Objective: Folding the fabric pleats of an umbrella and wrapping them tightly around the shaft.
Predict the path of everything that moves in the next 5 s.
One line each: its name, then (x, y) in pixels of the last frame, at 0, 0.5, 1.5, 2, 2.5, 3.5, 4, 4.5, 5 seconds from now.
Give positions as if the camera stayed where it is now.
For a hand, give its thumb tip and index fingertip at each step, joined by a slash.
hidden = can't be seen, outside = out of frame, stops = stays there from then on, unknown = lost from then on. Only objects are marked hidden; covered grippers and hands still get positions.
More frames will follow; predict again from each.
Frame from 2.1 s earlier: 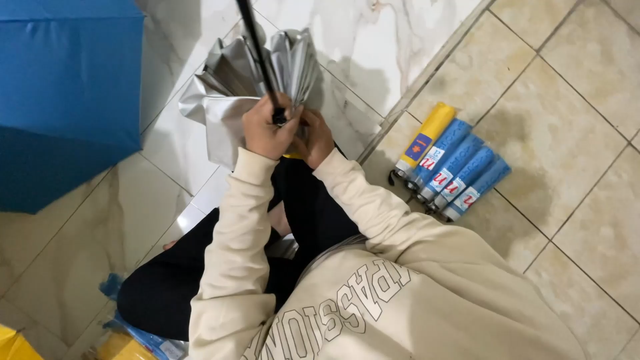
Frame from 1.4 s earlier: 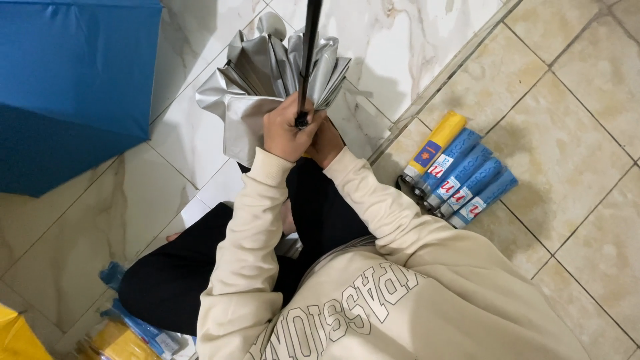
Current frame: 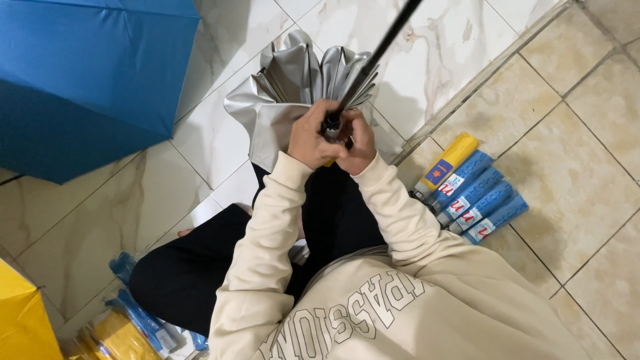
silver and yellow folding umbrella with black shaft: (308, 92) (309, 96) (304, 114) (307, 126) (293, 121) (297, 134) (297, 124) (301, 121) (304, 120)
left hand: (352, 164)/(343, 112) (319, 127)/(335, 123) (326, 144)/(321, 145) (243, 177)/(242, 182) (315, 153)/(305, 139) (275, 195)/(253, 139) (303, 207)/(304, 145) (315, 206)/(317, 147) (322, 207)/(326, 151)
right hand: (330, 154)/(339, 119) (323, 124)/(335, 122) (335, 117)/(336, 129) (333, 120)/(334, 134) (327, 125)/(331, 139) (330, 133)/(330, 143) (317, 145)/(328, 143) (310, 161)/(326, 147) (310, 158)/(327, 143)

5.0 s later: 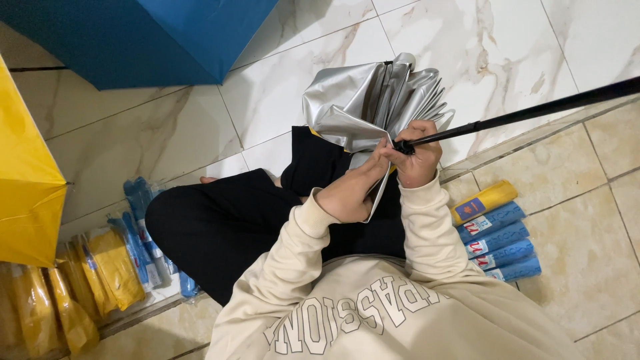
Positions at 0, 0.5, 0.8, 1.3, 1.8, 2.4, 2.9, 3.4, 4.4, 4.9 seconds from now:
left hand: (363, 199)/(388, 147) (367, 195)/(394, 153) (368, 190)/(394, 150) (358, 184)/(382, 156) (378, 205)/(335, 155) (374, 207)/(369, 178) (338, 144)/(352, 170) (360, 153)/(362, 168) (346, 200)/(352, 198) (347, 186)/(339, 184)
right hand: (376, 148)/(395, 140) (382, 134)/(394, 139) (389, 127)/(396, 134) (387, 124)/(394, 131) (399, 119)/(402, 130) (397, 117)/(401, 125) (395, 119)/(399, 131) (391, 123)/(396, 136) (392, 120)/(395, 132) (389, 123)/(393, 139)

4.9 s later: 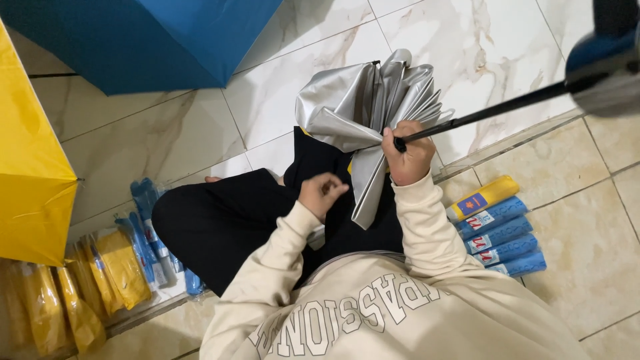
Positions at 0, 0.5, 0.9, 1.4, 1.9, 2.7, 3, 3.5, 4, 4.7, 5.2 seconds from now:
silver and yellow folding umbrella with black shaft: (374, 114) (365, 115) (384, 105) (381, 103) (376, 103) (359, 98) (354, 96) (336, 95) (329, 86) (320, 84) (339, 108)
left hand: (348, 190)/(340, 187) (383, 162)/(371, 153) (410, 154)/(411, 143) (410, 146)/(404, 144) (414, 152)/(398, 151) (395, 126)/(385, 126) (392, 123)/(379, 123) (385, 116)/(373, 116) (394, 111)/(378, 110) (378, 103)/(360, 104) (400, 139)/(385, 134)
right hand: (387, 126)/(391, 142) (357, 164)/(375, 144) (383, 177)/(422, 126) (444, 141)/(436, 143) (439, 118)/(435, 103) (409, 80)/(410, 83) (358, 135)/(382, 126) (355, 149)/(372, 130) (335, 148)/(370, 116) (375, 138)/(360, 137) (390, 138)/(390, 139)

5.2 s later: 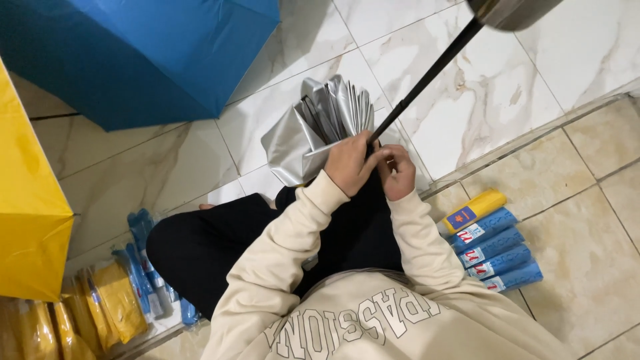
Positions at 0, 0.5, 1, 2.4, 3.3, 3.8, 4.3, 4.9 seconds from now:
silver and yellow folding umbrella with black shaft: (328, 126) (341, 130) (339, 130) (331, 148) (340, 159) (344, 153) (339, 148) (342, 148)
left hand: (387, 152)/(373, 148) (399, 185)/(391, 148) (381, 206)/(360, 150) (384, 205)/(381, 215) (388, 232)/(384, 234) (391, 227)/(381, 222) (357, 188)/(351, 186) (324, 197)/(316, 210)
right hand: (378, 152)/(379, 152) (368, 161)/(380, 154) (366, 150)/(376, 150) (378, 142)/(377, 156) (393, 151)/(388, 168) (395, 149)/(389, 164) stops

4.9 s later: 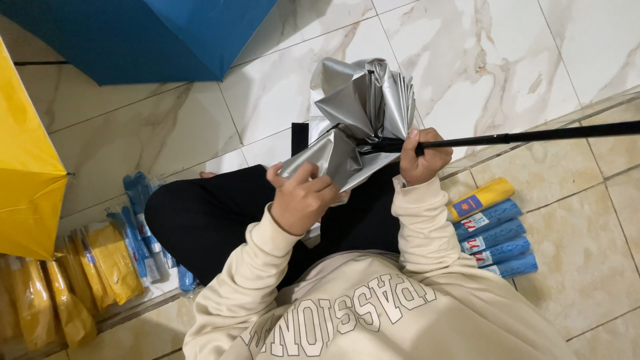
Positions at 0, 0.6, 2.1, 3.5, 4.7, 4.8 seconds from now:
silver and yellow folding umbrella with black shaft: (362, 128) (357, 130) (363, 127) (370, 117) stops
left hand: (340, 179)/(329, 192) (298, 165)/(296, 168) (335, 167)/(312, 176) (374, 196)/(386, 138) (380, 187)/(396, 141) (371, 186)/(391, 145)
right hand: (417, 131)/(408, 144) (414, 130)/(406, 145) (406, 131)/(405, 148) (374, 159)/(403, 148) (402, 125)/(407, 147) (404, 125)/(407, 144)

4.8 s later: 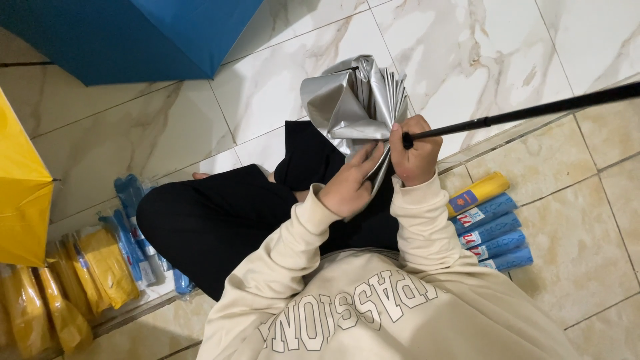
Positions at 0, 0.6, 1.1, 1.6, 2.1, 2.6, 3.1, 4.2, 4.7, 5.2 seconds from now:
silver and yellow folding umbrella with black shaft: (366, 115) (365, 121) (363, 123) (359, 129) (363, 128) (354, 130) (350, 123) (352, 113) (341, 115) (342, 114)
left hand: (365, 185)/(383, 143) (377, 210)/(353, 163) (376, 218)/(376, 189) (334, 152)/(343, 164) (359, 176)/(357, 188) (368, 162)/(367, 156) (384, 163)/(381, 144) (397, 149)/(386, 141) (407, 169)/(388, 150) (406, 160)/(389, 143)
right hand: (396, 122)/(400, 142) (399, 119)/(400, 138) (398, 120)/(398, 138) (396, 125)/(396, 145) (404, 125)/(401, 144) (388, 132)/(393, 151) (360, 166)/(384, 136) (431, 145)/(425, 145) (391, 54)/(387, 63) (398, 80)/(401, 78)

